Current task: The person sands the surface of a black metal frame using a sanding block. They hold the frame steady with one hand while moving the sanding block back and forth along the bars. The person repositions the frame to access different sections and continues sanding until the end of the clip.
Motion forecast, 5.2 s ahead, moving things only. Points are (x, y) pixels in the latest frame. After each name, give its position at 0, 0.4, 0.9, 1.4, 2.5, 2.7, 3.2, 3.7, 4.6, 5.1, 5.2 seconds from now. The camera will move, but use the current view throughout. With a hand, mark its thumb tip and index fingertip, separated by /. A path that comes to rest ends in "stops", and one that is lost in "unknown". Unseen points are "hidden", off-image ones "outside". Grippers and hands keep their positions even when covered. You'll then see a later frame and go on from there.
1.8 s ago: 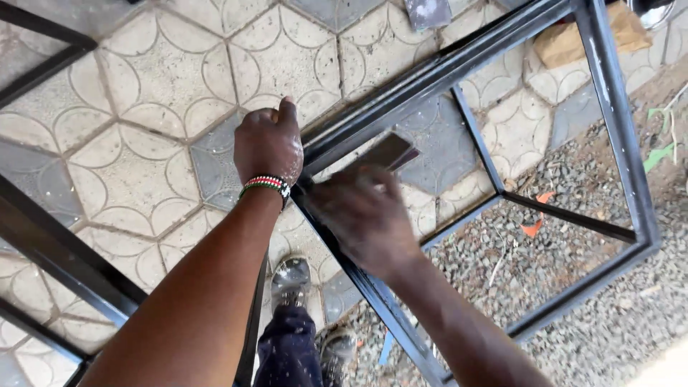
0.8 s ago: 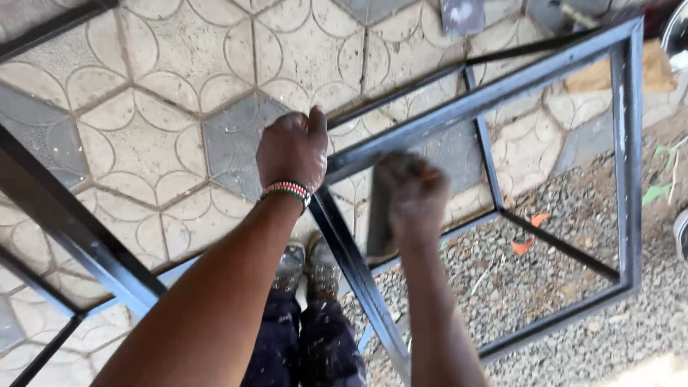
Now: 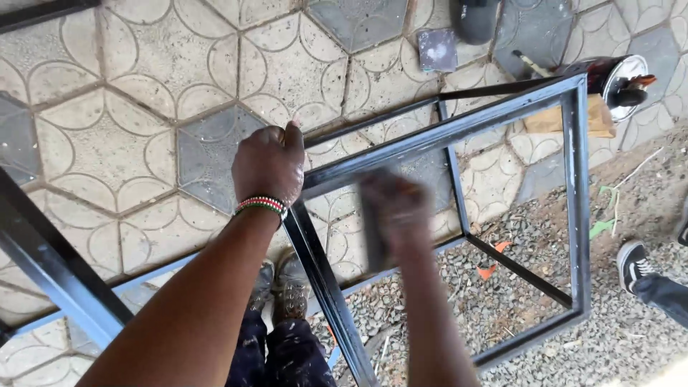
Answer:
dark folded sandpaper (sanding block): (375, 224) (364, 223) (434, 195) (408, 211) (359, 224) (385, 215) (363, 213) (374, 203) (348, 214) (433, 239) (418, 223)
left hand: (288, 122)/(290, 139) (290, 125)/(289, 144) (289, 126)/(287, 141) (287, 125)/(283, 141) (284, 128)/(281, 152) (289, 129)/(282, 152) (292, 128)/(283, 156) (296, 128)/(288, 154) (296, 122)/(299, 156) (344, 145)/(307, 162) (365, 135)/(331, 157)
right hand: (353, 178)/(365, 182) (375, 186)/(379, 191) (430, 146)/(435, 149) (380, 178)/(394, 185) (366, 242)/(367, 220) (374, 241)/(376, 242) (357, 247)/(350, 245) (359, 222)/(360, 232) (344, 248)/(346, 241) (444, 203)/(446, 206) (437, 200)/(440, 201)

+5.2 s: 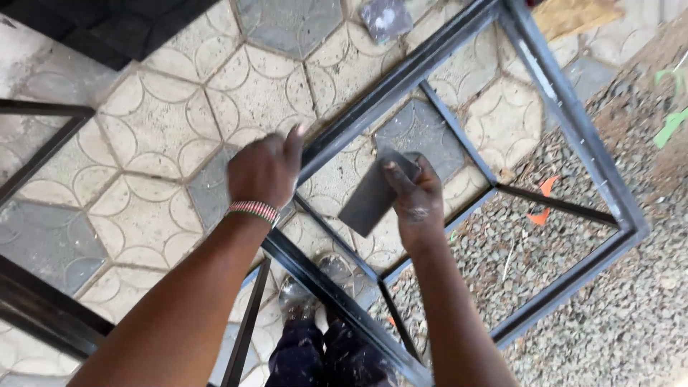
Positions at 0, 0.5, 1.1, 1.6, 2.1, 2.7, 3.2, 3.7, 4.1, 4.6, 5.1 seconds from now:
dark folded sandpaper (sanding block): (375, 195) (340, 164) (382, 134) (335, 190) (367, 187) (327, 184) (344, 176) (392, 168) (380, 167) (362, 181) (374, 178)
left hand: (296, 132)/(282, 163) (296, 103)/(288, 136) (294, 116)/(290, 149) (289, 114)/(287, 147) (294, 114)/(292, 146) (292, 114)/(294, 146) (299, 120)/(293, 157) (294, 117)/(292, 148) stops
right hand: (384, 165)/(390, 165) (367, 125)/(370, 142) (389, 99)/(395, 116) (352, 142)/(362, 161) (345, 151)/(359, 160) (345, 145)/(357, 158) (362, 150)/(371, 160) (378, 128)/(383, 143) (354, 137)/(361, 147) (328, 146)/(344, 165) (353, 137)/(375, 144)

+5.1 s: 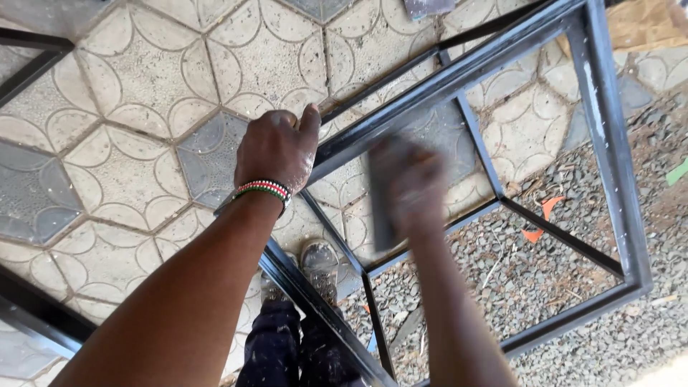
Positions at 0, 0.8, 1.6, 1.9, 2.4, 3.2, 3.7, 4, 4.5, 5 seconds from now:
black metal table frame: (411, 105) (404, 103) (394, 110) (400, 108) (399, 116) (381, 98) (384, 122) stops
dark folded sandpaper (sanding block): (383, 196) (328, 223) (293, 221) (493, 137) (469, 123) (502, 138) (454, 184) (466, 191) (372, 293) (353, 240)
left hand: (306, 107)/(297, 139) (301, 109)/(295, 139) (304, 135)/(305, 115) (305, 105)/(296, 156) (311, 126)/(307, 109) (296, 97)/(282, 130) (347, 217)/(275, 208) (440, 211)/(440, 198) (297, 296)/(300, 267) (257, 282)/(249, 275)
right hand: (368, 145)/(391, 157) (315, 210)/(327, 209) (300, 258)/(306, 253) (451, 158)/(463, 174) (440, 149)/(454, 157) (472, 161)/(485, 159) (431, 159)/(439, 156) (452, 191)/(451, 185) (360, 251)/(360, 242) (343, 236)/(331, 222)

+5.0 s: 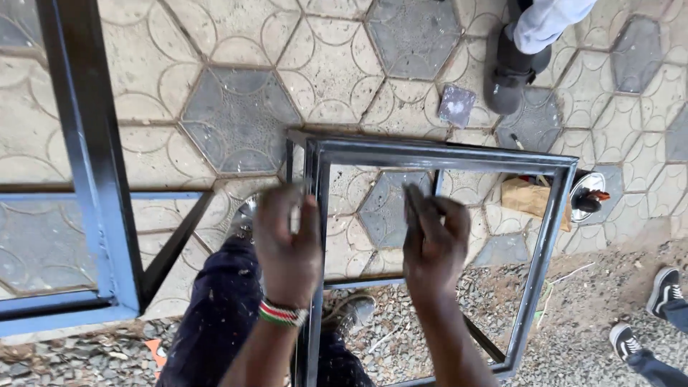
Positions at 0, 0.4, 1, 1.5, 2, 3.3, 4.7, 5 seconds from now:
black metal table frame: (449, 156) (448, 156) (450, 159) (446, 165) (447, 163) (450, 164) (437, 160) (431, 163)
dark folded sandpaper (sanding block): (415, 213) (406, 182) (378, 179) (409, 189) (418, 189) (428, 238) (475, 202) (475, 180)
left hand: (311, 207)/(311, 196) (317, 179)/(322, 171) (314, 192)/(320, 186) (311, 194)/(317, 188) (312, 193)/(318, 185) (409, 162)/(402, 168) (430, 128)/(401, 142) (403, 142)/(392, 141)
right hand: (404, 208)/(409, 190) (390, 190)/(373, 175) (363, 196)/(345, 171) (382, 197)/(367, 180) (395, 196)/(380, 166) (429, 246)/(419, 221) (500, 189)/(504, 189) (498, 169)/(500, 181)

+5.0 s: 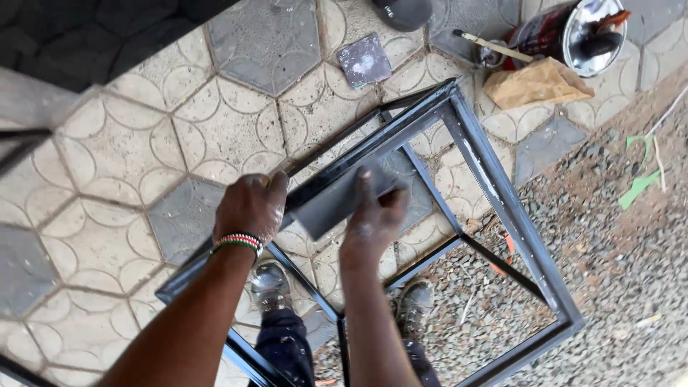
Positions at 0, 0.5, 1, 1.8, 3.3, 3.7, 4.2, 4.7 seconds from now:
dark folded sandpaper (sanding block): (342, 199) (398, 160) (421, 143) (380, 176) (398, 163) (400, 162) (444, 158) (341, 225)
left hand: (275, 191)/(271, 192) (272, 205)/(278, 196) (282, 188)/(272, 190) (307, 184)/(273, 214) (309, 181)/(272, 216) (309, 181)/(271, 216) (307, 172)/(277, 211) (300, 164)/(284, 205)
right hand: (359, 169)/(376, 174) (378, 148)/(396, 156) (414, 116)/(417, 136) (376, 160)/(384, 173) (386, 159)/(401, 164) (385, 161)/(394, 166) (457, 124)/(461, 138) (325, 247)/(332, 247)

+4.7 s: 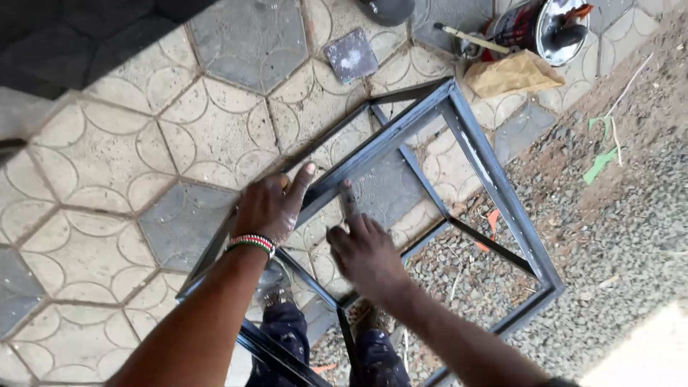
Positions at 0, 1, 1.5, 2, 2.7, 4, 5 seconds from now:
black metal table frame: (328, 185) (321, 188) (319, 187) (316, 189) (313, 187) (329, 176) (328, 180)
dark folded sandpaper (sanding block): (350, 220) (345, 223) (445, 158) (405, 171) (385, 168) (348, 231) (385, 203)
left hand: (309, 165)/(291, 205) (299, 156)/(287, 196) (299, 158)/(283, 199) (295, 156)/(283, 198) (296, 176)/(283, 173) (295, 161)/(283, 186) (298, 165)/(282, 191)
right hand: (337, 242)/(344, 242) (342, 236)/(348, 236) (408, 189)/(419, 187) (384, 194)/(387, 197) (362, 207)/(367, 201) (335, 200)/(343, 205) (357, 173)/(367, 186)

